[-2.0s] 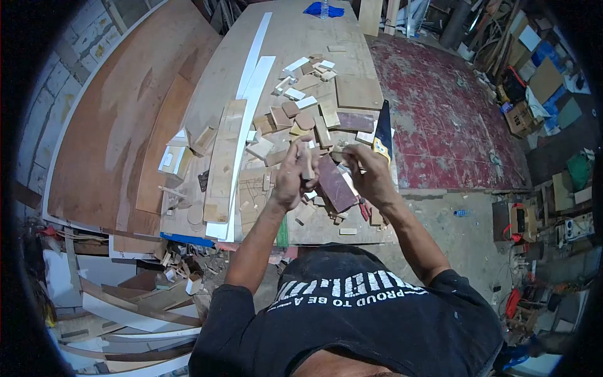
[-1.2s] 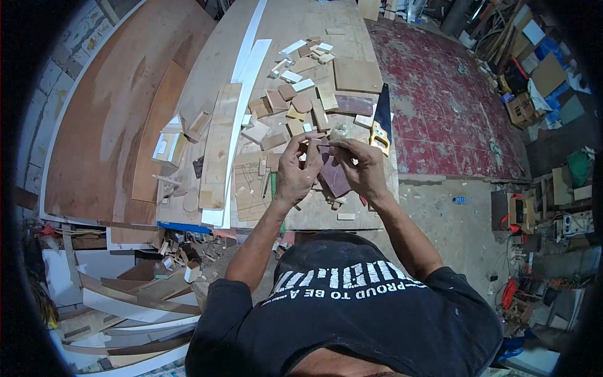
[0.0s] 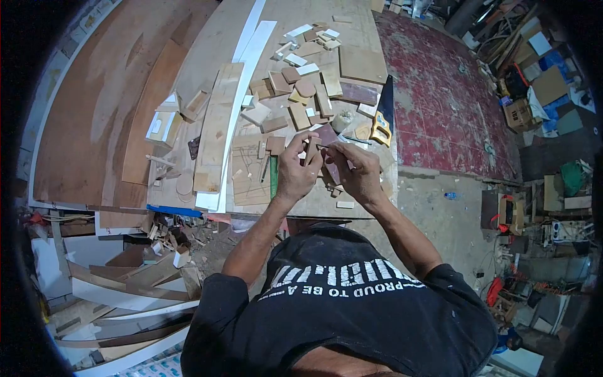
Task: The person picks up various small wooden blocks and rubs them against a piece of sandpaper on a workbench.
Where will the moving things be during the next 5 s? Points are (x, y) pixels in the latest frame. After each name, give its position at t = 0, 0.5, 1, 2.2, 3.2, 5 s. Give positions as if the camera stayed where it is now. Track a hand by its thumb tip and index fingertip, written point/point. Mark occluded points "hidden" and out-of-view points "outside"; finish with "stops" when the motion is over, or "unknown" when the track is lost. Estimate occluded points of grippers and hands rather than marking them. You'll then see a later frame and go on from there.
small wooden block: (311, 151) (313, 151) (314, 171) hidden (309, 201) (312, 200)
maroon sandpaper block: (333, 153) (333, 153) (333, 153) (333, 153) (328, 155) (330, 198)
thin metal nail: (321, 146) (324, 148) hidden hidden (312, 196) (313, 195)
left hand: (317, 151)/(316, 135) (322, 153)/(320, 136) (318, 171)/(316, 155) (315, 201)/(312, 192) stops
right hand: (334, 152)/(331, 146) (336, 156)/(334, 148) (327, 170)/(327, 166) (320, 197)/(322, 198) (335, 176)/(347, 167) (344, 215)/(348, 208)

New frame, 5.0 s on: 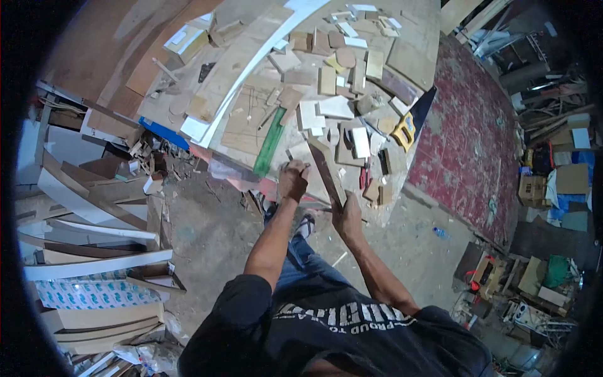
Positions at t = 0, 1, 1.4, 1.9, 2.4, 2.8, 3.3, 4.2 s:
small wooden block: (304, 171) (289, 162) (294, 128) (312, 120) (351, 123) (347, 101) (341, 111) (344, 126)
maroon sandpaper block: (326, 174) (338, 120) stops
left hand: (305, 168)/(305, 165) (292, 167)/(286, 155) (292, 136)/(295, 115) (306, 123)/(314, 108) (349, 129)/(362, 108) (351, 107)/(366, 90) (350, 118)/(355, 104) (350, 115)/(356, 126)
right hand: (332, 200)/(340, 194) (337, 133)/(350, 140) (302, 127)/(308, 129) (314, 131)/(319, 134) (357, 133)/(364, 124) (367, 117)/(371, 116) (346, 126)/(352, 124) (351, 142)/(352, 146)

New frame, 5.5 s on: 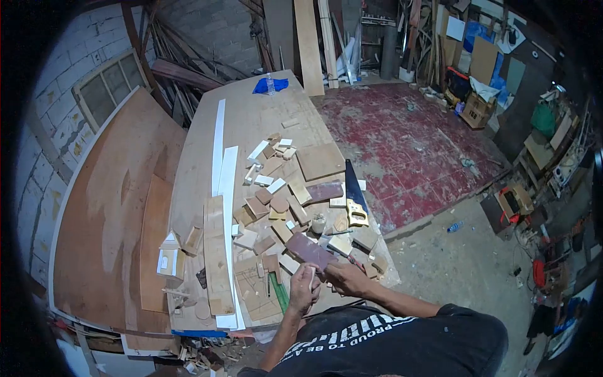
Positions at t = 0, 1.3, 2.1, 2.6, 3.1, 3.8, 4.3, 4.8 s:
small wooden block: (312, 277) (293, 263) (284, 269) (279, 272) (283, 280) (288, 276) (291, 276) (298, 282)
thin metal nail: hidden (307, 256) (297, 262) (289, 266) (292, 275) (296, 274) hidden hidden
left hand: (309, 266)/(319, 268) (291, 256)/(305, 255) (271, 261)/(283, 261) (267, 262)/(280, 257) (271, 270)/(284, 265) (282, 269)/(290, 263) (285, 270)/(294, 268) (303, 280)/(306, 277)
right hand: (328, 279)/(328, 274) (317, 260)/(316, 258) (312, 264)/(315, 265) (305, 269)/(299, 263) (306, 283)/(302, 278) (304, 280)/(311, 282) (309, 277)/(309, 275) (313, 281)/(314, 281)

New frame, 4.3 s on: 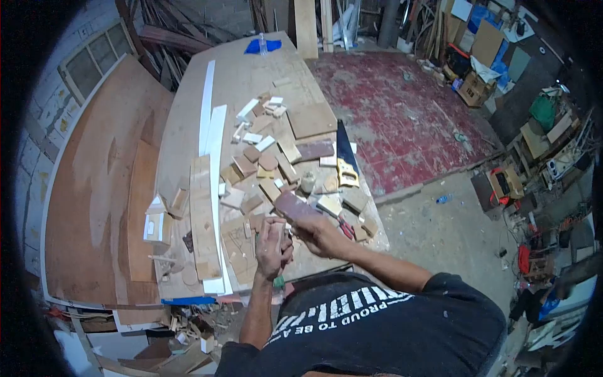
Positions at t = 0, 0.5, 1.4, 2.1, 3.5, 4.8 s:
small wooden block: (280, 233) (286, 241) hidden hidden (297, 262) hidden
maroon sandpaper block: (298, 211) (298, 211) (298, 211) (296, 211) (314, 255) (294, 214)
left hand: (273, 226)/(283, 225) (291, 239)/(295, 236) (298, 262)/(298, 257) (301, 258)/(299, 258) (302, 259)/(299, 258) (302, 265)/(298, 262)
right hand: (299, 235)/(298, 233) (302, 240)/(303, 240) (301, 261)/(304, 258) (306, 232)/(317, 210) (331, 264)/(333, 255) (299, 258)/(305, 256)

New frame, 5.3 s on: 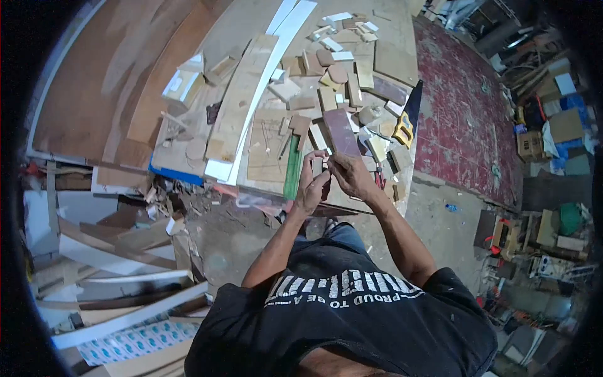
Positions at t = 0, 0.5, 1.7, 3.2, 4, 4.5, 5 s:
small wooden block: (318, 166) (329, 155) (357, 145) (349, 116) (355, 131) (353, 138) (305, 127)
left hand: (326, 173)/(324, 155) (327, 147)/(333, 145) (364, 138)/(370, 140) (346, 96)/(357, 100) (361, 130)/(361, 118) (360, 136)/(359, 129) (289, 107)/(310, 103)
right hand: (331, 167)/(334, 165) (338, 162)/(342, 159) (362, 157)/(368, 158) (385, 122)/(382, 118) (370, 131)/(368, 143) (364, 149)/(371, 152) (385, 136)/(383, 129)

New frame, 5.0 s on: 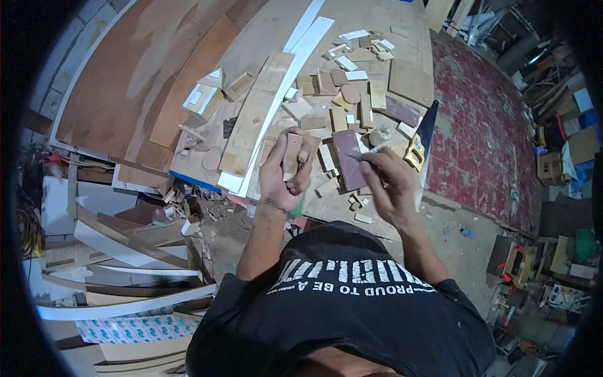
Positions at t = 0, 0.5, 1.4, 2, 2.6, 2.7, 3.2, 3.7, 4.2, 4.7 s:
small wooden block: (292, 155) (308, 160) (306, 160) (305, 160) (329, 163) (328, 169) (331, 179) (330, 177) (337, 177) (348, 180)
thin metal nail: (353, 157) (324, 152) (326, 153) (326, 154) hidden hidden hidden hidden hidden (357, 178)
left hand: (277, 135)/(297, 132) (299, 141)/(318, 137) (258, 165)/(271, 157) (294, 142)/(316, 141) (328, 162)/(336, 154) (330, 170)/(335, 161) (331, 179)/(337, 177) (329, 177)/(335, 176) (338, 179)/(340, 177) (351, 177)/(354, 179)
right hand: (366, 166)/(364, 158) (336, 165)/(335, 159) (368, 192)/(367, 217) (338, 167)/(334, 156) (346, 175)/(345, 173) (344, 179)/(345, 182) (339, 186)/(349, 190) (338, 184)/(348, 190) (342, 188)/(347, 195) (361, 188)/(365, 185)

